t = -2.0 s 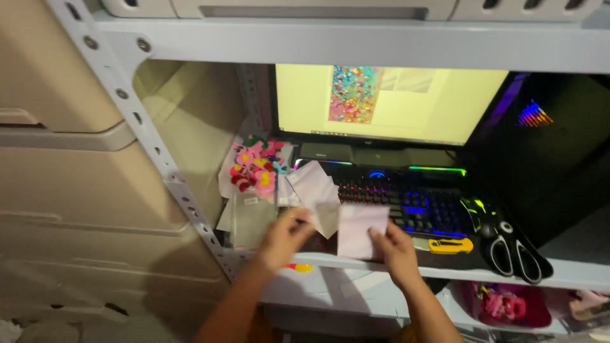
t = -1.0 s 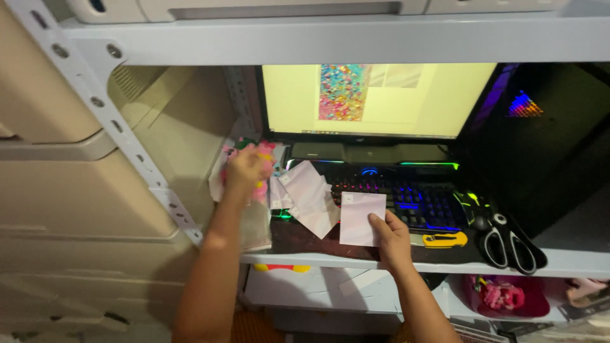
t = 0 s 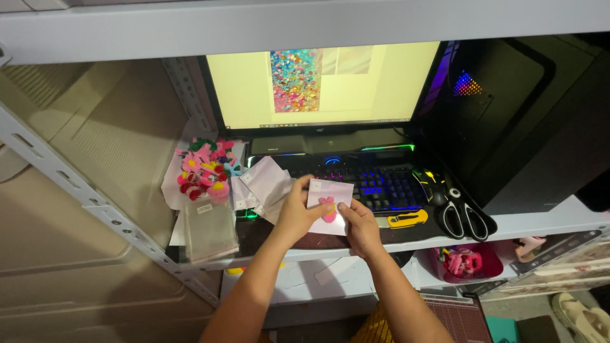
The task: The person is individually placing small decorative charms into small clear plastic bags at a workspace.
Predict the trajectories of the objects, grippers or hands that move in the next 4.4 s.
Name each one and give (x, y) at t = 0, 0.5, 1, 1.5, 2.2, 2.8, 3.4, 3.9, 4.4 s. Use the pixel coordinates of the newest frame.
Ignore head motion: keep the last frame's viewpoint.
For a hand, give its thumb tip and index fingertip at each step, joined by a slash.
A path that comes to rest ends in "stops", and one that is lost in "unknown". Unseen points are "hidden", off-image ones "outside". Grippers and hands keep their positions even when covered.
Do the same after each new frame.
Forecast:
pale pink backing card: (330, 207) (321, 216) (314, 226) (330, 254) (329, 249) (321, 256) stops
pink and yellow flower charm: (328, 210) (318, 216) (314, 228) (327, 238) (323, 255) (320, 260) stops
left hand: (337, 211)/(313, 180) (325, 213)/(318, 202) (321, 227)/(312, 206) (322, 250)/(306, 212) (329, 259)/(322, 237) (322, 261)/(300, 221) (323, 263)/(307, 229) stops
right hand: (337, 203)/(333, 198) (329, 214)/(349, 194) (332, 216)/(336, 216) (338, 209)/(336, 209) (329, 229)/(331, 234) (330, 236)/(327, 236) (326, 244)/(325, 244) (327, 242)/(325, 244) (335, 240)/(330, 236)

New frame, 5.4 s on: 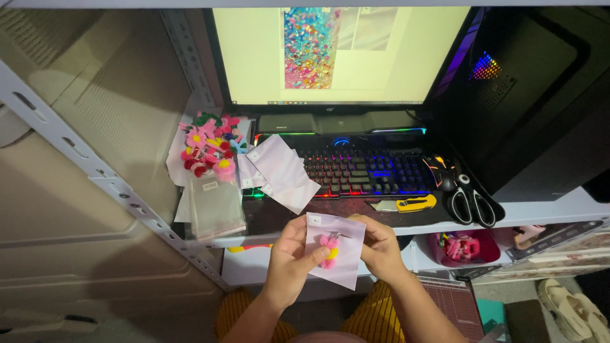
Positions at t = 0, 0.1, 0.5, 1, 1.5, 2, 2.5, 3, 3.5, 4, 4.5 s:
pale pink backing card: (335, 250) (335, 250) (339, 253) (340, 255) (340, 256) (343, 260) (341, 264) (342, 269) (345, 280) stops
pink and yellow flower charm: (329, 251) (329, 251) (332, 256) (333, 258) (333, 259) (335, 263) (334, 264) (336, 270) (338, 278) stops
left hand: (328, 250)/(317, 216) (328, 250)/(317, 216) (331, 254)/(320, 218) (331, 255)/(322, 220) (332, 256)/(323, 223) (335, 259)/(326, 224) (332, 260)/(332, 229) (337, 268)/(336, 232) (340, 273)/(341, 238) (338, 271)/(342, 239) (339, 272)/(344, 251)
right hand: (344, 241)/(341, 229) (345, 241)/(342, 230) (343, 246)/(348, 240) (341, 247)/(351, 243) (343, 250)/(351, 241) (346, 247)/(345, 238) (347, 249)/(349, 243) (356, 266)/(343, 248) (364, 247)/(354, 250) (359, 258)/(353, 253) (357, 258)/(355, 252)

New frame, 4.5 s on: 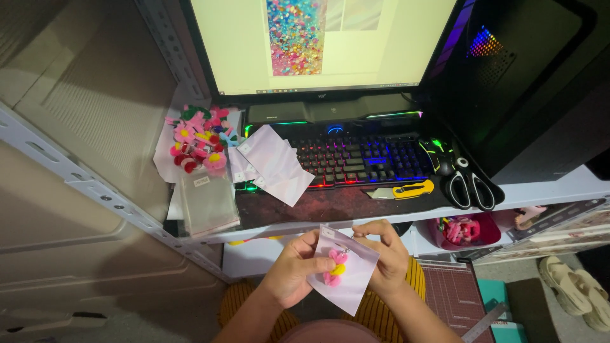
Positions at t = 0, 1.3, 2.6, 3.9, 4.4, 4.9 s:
pale pink backing card: (343, 270) (334, 237) (344, 228) (342, 219) (337, 223) (332, 227)
pink and yellow flower charm: (335, 268) (333, 243) (336, 237) (338, 229) (338, 234) (334, 241)
left hand: (335, 264)/(340, 242) (333, 242)/(331, 218) (339, 243)/(335, 233) (333, 240)/(331, 226) (332, 237)/(327, 225) (325, 236)/(322, 229)
right hand: (353, 248)/(351, 243) (353, 222)/(354, 234) (358, 218)/(354, 224) (361, 204)/(355, 209) (355, 209)/(350, 214) (337, 227)/(339, 216)

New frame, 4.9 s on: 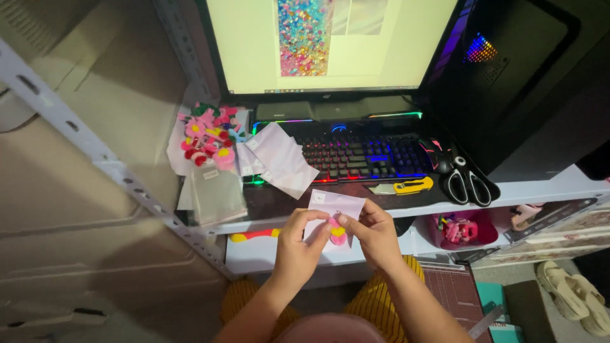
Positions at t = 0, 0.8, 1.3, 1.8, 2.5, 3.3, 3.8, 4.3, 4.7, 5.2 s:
pale pink backing card: (335, 217) (323, 195) (319, 201) (321, 203) (322, 203) (334, 192) (340, 185) stops
pink and yellow flower charm: (337, 231) (324, 201) (322, 207) (322, 208) (325, 208) (337, 198) (342, 192) stops
clear plastic bag: hidden hidden hidden hidden (217, 195) (279, 179) (281, 191) (298, 214) (301, 229) (301, 231)
left hand: (329, 224)/(327, 217) (219, 229)/(219, 223) (219, 223)/(218, 225) (216, 237)/(224, 223) (224, 227)/(220, 225) (274, 196)/(279, 181) (272, 194)/(275, 180) (276, 192)/(284, 192) (271, 197)/(285, 197) (279, 217)/(304, 209)
right hand: (340, 218)/(342, 208) (328, 192)/(332, 183) (323, 200)/(328, 192) (327, 200)/(329, 193) (326, 201)/(330, 193) (341, 188)/(343, 180) (347, 183)/(350, 174) stops

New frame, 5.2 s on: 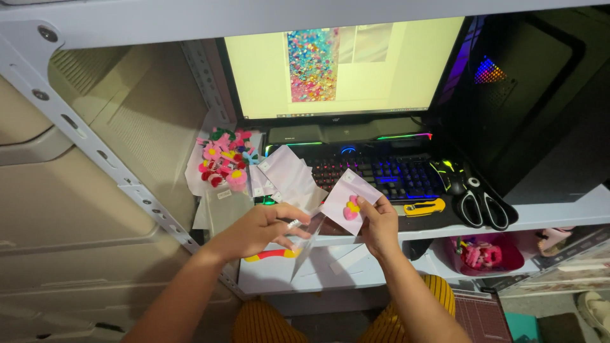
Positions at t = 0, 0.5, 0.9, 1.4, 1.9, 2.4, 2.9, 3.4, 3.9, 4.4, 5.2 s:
pale pink backing card: (351, 202) (369, 204) (378, 205) (361, 214) (351, 224) (351, 219) (350, 220) (393, 195) (387, 212) (384, 212) (373, 215)
pink and yellow flower charm: (352, 207) (370, 211) (378, 212) (364, 218) (354, 228) (356, 221) (355, 222) (396, 203) (388, 220) (386, 218) (377, 218)
clear plastic bag: (307, 243) (334, 248) (332, 253) (339, 267) (344, 276) (344, 278) (344, 290) (334, 266) (347, 266) (342, 270) (354, 271)
left hand: (285, 229)/(311, 221) (304, 235)/(319, 233) (314, 234)/(316, 232) (332, 244)/(326, 244) (342, 240)/(337, 236) (341, 243)/(334, 243) (342, 244)/(335, 242) (324, 233)/(329, 230) (318, 223)/(335, 229) (344, 244)/(332, 240) (354, 248)/(347, 246)
right hand: (357, 198)/(362, 191) (375, 200)/(381, 191) (384, 201)/(390, 189) (364, 208)/(366, 197) (348, 214)/(348, 203) (350, 208)/(349, 197) (349, 209)/(345, 199) (400, 191)/(406, 178) (393, 206)/(401, 194) (388, 205)/(394, 193) (373, 204)/(370, 192)

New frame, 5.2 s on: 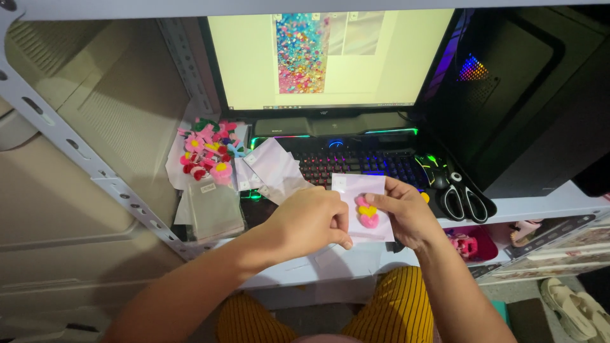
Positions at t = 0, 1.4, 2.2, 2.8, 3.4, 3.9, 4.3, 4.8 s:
pale pink backing card: (363, 208) (346, 213) (343, 214) (337, 218) (335, 221) (347, 211) (365, 195) (349, 211)
pink and yellow flower charm: (367, 211) (351, 213) (347, 214) (340, 224) (340, 225) (353, 214) (370, 200) (355, 213)
left hand: (345, 241)/(339, 239) (346, 243)/(337, 236) (342, 243)/(333, 238) (345, 245)/(330, 235) (338, 241)/(328, 232) (327, 227)/(330, 225) (332, 236)/(327, 232) (330, 234)/(325, 234)
right hand: (364, 196)/(360, 185) (344, 199)/(340, 190) (338, 201)/(333, 191) (329, 209)/(327, 198) (330, 210)/(331, 200) (350, 200)/(351, 190) (368, 186)/(368, 175) (348, 198)/(348, 188)

